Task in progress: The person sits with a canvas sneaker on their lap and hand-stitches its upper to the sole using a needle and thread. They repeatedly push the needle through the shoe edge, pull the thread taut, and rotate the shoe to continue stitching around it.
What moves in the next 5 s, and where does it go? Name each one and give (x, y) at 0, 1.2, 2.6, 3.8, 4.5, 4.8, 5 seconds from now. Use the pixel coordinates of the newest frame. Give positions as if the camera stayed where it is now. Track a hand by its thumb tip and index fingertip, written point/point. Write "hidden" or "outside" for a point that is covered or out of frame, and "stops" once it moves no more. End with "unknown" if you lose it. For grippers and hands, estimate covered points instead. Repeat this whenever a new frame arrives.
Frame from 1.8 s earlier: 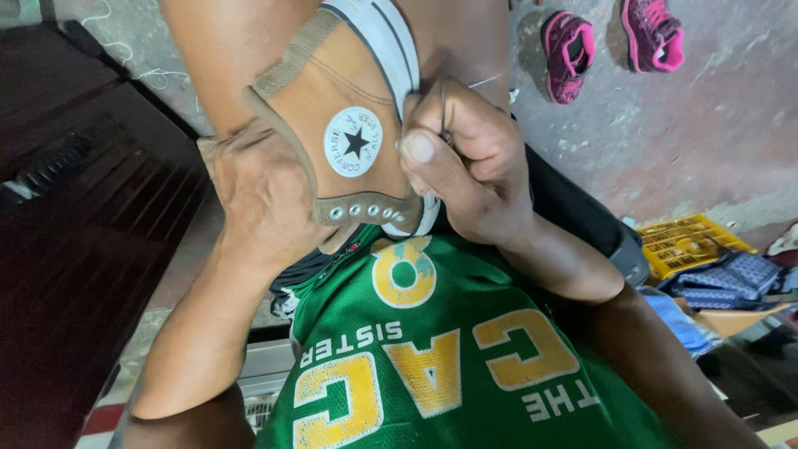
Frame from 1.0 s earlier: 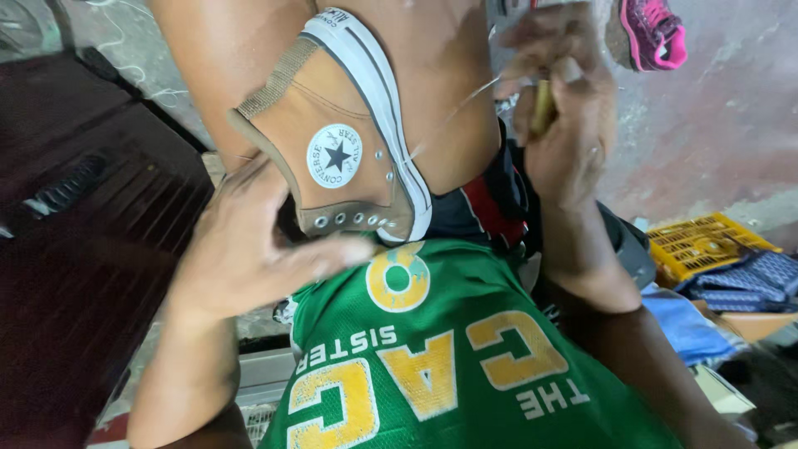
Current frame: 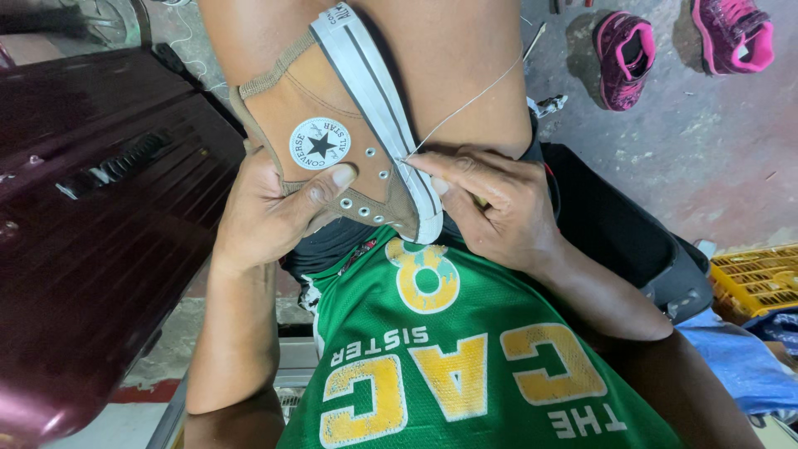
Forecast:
tan Converse high-top sneaker: (337, 131) (354, 124) (368, 127) (352, 133) (363, 129) (370, 131) (349, 139)
stitching awl with yellowish handle: (461, 190) (462, 159) (493, 138) (458, 157) (459, 157) (476, 155) (490, 160)
white stitching thread: (461, 109) (461, 109) (466, 98) (496, 86) (499, 85) (482, 101) (461, 119)
left hand: (344, 176)/(348, 169) (369, 167)/(372, 158) (334, 191)/(325, 149) (375, 192)/(351, 141) (383, 185)/(368, 146) (361, 167)/(361, 155) (254, 181)/(258, 151)
right hand: (444, 181)/(417, 154) (453, 160)/(435, 138) (464, 138)/(463, 129) (440, 158)/(442, 149) (433, 160)/(446, 153) (440, 156)/(484, 154) (475, 161)/(477, 141)

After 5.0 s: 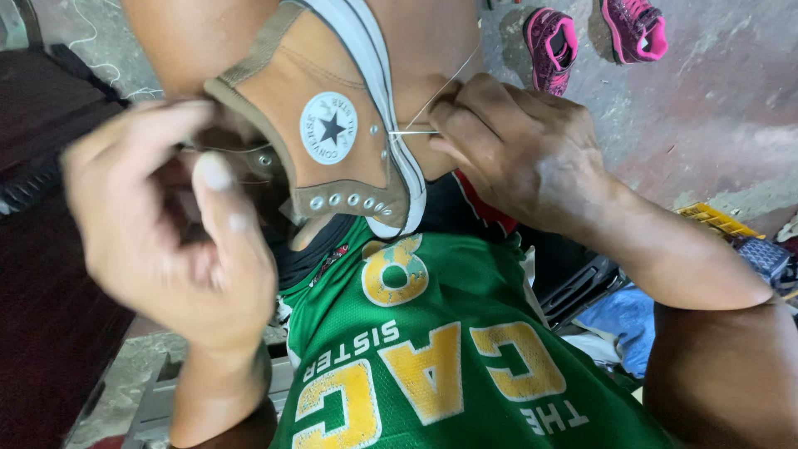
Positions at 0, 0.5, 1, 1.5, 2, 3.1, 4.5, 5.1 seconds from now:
tan Converse high-top sneaker: (329, 118) (333, 115) (329, 113) (319, 113) (324, 93) (323, 93) (322, 95) (347, 83)
stitching awl with yellowish handle: (459, 137) (455, 158) (464, 139) (487, 166) (504, 147) (480, 112) (475, 110) (456, 109)
white stitching thread: (436, 94) (428, 95) (433, 92) (419, 156) (421, 127) (432, 142) (437, 133) (406, 116)
left hand: (232, 166)/(232, 136) (386, 157)/(381, 127) (383, 155)/(380, 142) (377, 151)/(370, 138) (405, 163)/(397, 129) (421, 137)/(420, 114) (423, 136)/(423, 106) (363, 153)/(362, 85)
right hand: (444, 140)/(446, 119) (443, 143)/(425, 176) (458, 132)/(440, 123) (471, 146)/(462, 174) (507, 148)/(489, 152) (466, 134)/(467, 145) (464, 133)/(470, 146) (420, 109)/(430, 96)

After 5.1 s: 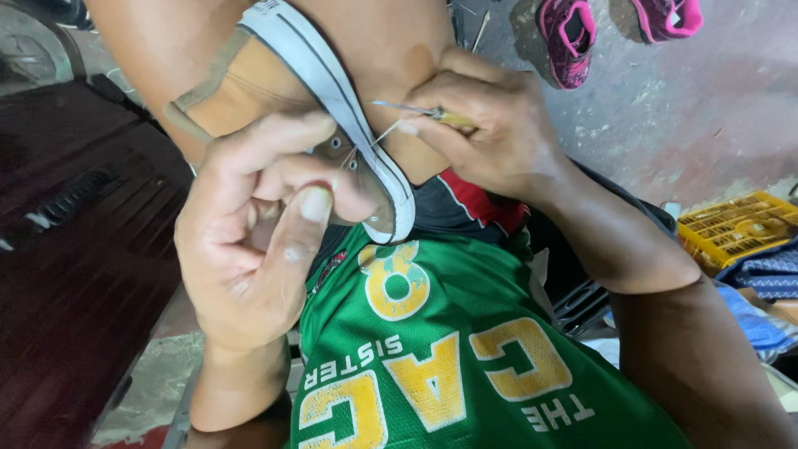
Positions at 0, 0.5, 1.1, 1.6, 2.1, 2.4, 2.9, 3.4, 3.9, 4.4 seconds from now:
tan Converse high-top sneaker: (305, 115) (298, 125) (282, 125) (281, 122) (300, 128) stops
stitching awl with yellowish handle: (443, 117) (420, 148) (433, 154) (443, 159) (425, 160) (413, 154) (406, 148) (409, 149) (480, 96) (418, 76)
white stitching thread: (389, 131) (365, 157) (424, 100) (399, 117) (387, 147) (381, 139) (391, 116) (375, 145) (403, 125) (371, 139)
left hand: (329, 180)/(322, 115) (428, 197)/(336, 76) (436, 198)/(309, 57) (333, 198)/(285, 135) (294, 169)/(262, 150) (218, 173)/(202, 226) (258, 187)/(236, 185) (304, 175)/(280, 167) (312, 197)/(295, 169) (338, 185)/(305, 145)
right hand: (407, 120)/(415, 106) (400, 146)/(409, 143) outside/(686, 2) (428, 186)/(414, 120) (366, 202)/(386, 119) (351, 190)/(371, 119) (369, 192)/(385, 84) (382, 195)/(376, 104) (454, 105)/(452, 118) (401, 74)/(411, 110)

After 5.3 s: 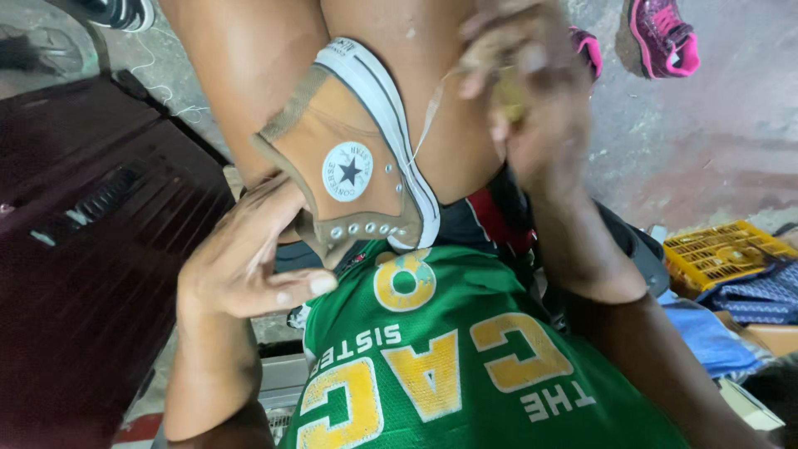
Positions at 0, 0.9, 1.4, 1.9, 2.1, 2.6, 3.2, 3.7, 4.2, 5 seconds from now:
tan Converse high-top sneaker: (354, 152) (338, 156) (342, 157) (358, 154) (353, 154) (352, 160) (367, 156) (362, 160) (358, 179) (354, 176)
stitching awl with yellowish handle: (509, 94) (452, 193) (452, 193) (452, 182) (449, 176) (453, 170) (490, 168) (495, 166) (454, 177) (451, 178)
white stitching thread: (430, 115) (456, 123) (456, 123) (456, 123) (456, 123) (386, 157) (291, 203) (296, 214) (408, 166) (468, 117)
left hand: (329, 282)/(340, 185) (330, 192)/(337, 165) (335, 195)/(344, 183) (367, 187)/(369, 186) (367, 187)/(365, 181) (368, 173)/(362, 177) (214, 206)/(202, 198) (233, 207)/(256, 214) (373, 206)/(353, 187) (370, 202)/(347, 166)
right hand: (553, 50)/(506, 41) (434, 188)/(412, 167) (440, 189)/(412, 164) (460, 194)/(425, 158) (452, 197)/(421, 154) (445, 168)/(426, 160) (463, 168)/(451, 155) (458, 163)/(448, 155) (452, 175)/(448, 172) (444, 178)/(432, 172)

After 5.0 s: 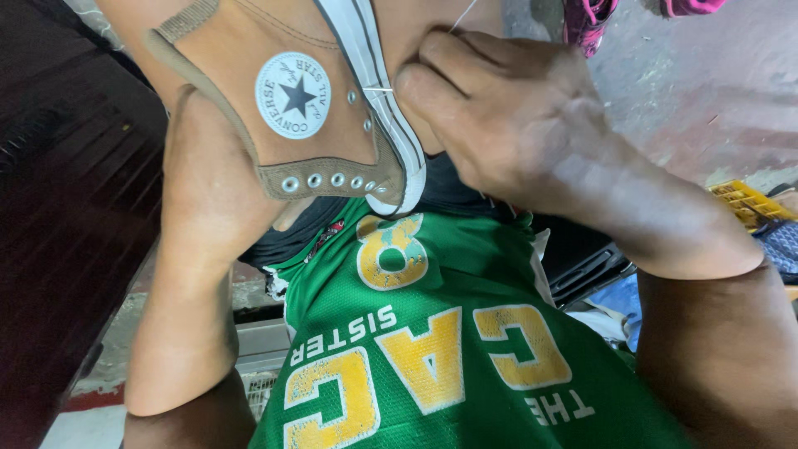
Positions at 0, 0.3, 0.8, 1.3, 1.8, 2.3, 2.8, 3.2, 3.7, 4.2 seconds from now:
tan Converse high-top sneaker: (305, 94) (306, 81) (303, 76) (322, 69) (317, 71) (313, 68) (312, 62) (296, 57) (296, 59) (302, 53)
stitching awl with yellowish handle: (436, 97) (426, 99) (462, 92) (475, 116) (478, 96) (481, 111) (516, 94) (523, 100) (528, 95) (515, 80)
white stitching thread: (461, 17) (478, 1) (444, 32) (443, 34) (444, 36) (449, 48) (416, 72) (431, 47) (421, 68) (406, 67)
left hand: (333, 136)/(302, 86) (333, 138)/(308, 94) (158, 107)/(151, 73) (387, 105)/(384, 74) (384, 97)/(383, 72) (381, 102)/(384, 83) (384, 116)/(363, 67) (393, 95)/(391, 78) (396, 108)/(387, 96) (344, 78)/(333, 67)
right hand: (428, 99)/(410, 88) (389, 101)/(406, 82) (461, 88)/(460, 61) (457, 85)/(430, 136) (463, 91)/(446, 75) (474, 91)/(470, 150) (509, 103)/(516, 78) (510, 113)/(514, 90) (507, 103)/(508, 83) (440, 107)/(446, 32)

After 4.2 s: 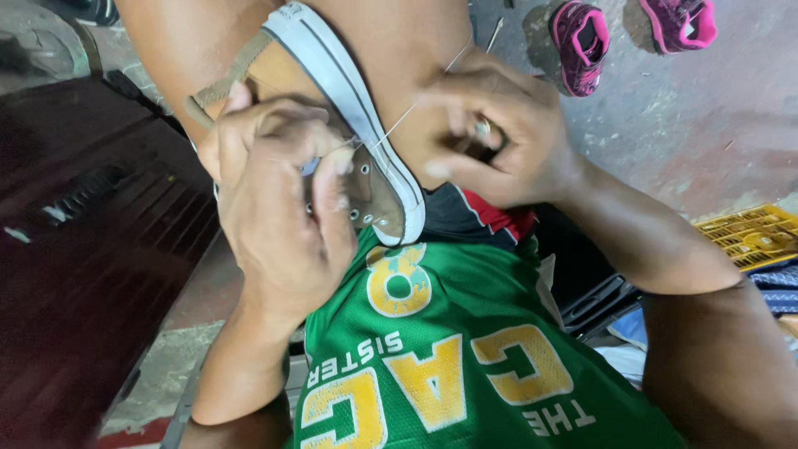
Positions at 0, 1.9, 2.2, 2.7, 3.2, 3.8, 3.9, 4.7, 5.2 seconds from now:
tan Converse high-top sneaker: (314, 122) (288, 122) (289, 125) (318, 126) (334, 131) (363, 114) (367, 114) (335, 129) (328, 126)
stitching awl with yellowish handle: (484, 130) hidden (454, 163) (440, 162) (435, 150) (455, 125) (455, 124) (431, 134) (472, 148)
white stitching thread: (397, 125) (431, 109) (408, 119) (405, 139) (407, 140) (281, 162) (260, 169) (245, 156) (415, 118)
left hand: (344, 137)/(335, 131) (421, 185)/(321, 54) (428, 169)/(319, 52) (254, 159)/(238, 145) (297, 177)/(259, 215) (252, 175)/(229, 178) (221, 187)/(211, 188) (152, 152)/(130, 178) (335, 171)/(304, 147)
right hand: (426, 153)/(426, 98) (678, 7)/(679, 17) (463, 158)/(452, 125) (393, 208)/(407, 117) (372, 187)/(397, 104) (390, 166)/(429, 88) (392, 166)/(431, 90) (370, 170)/(399, 90) (429, 201)/(425, 83)

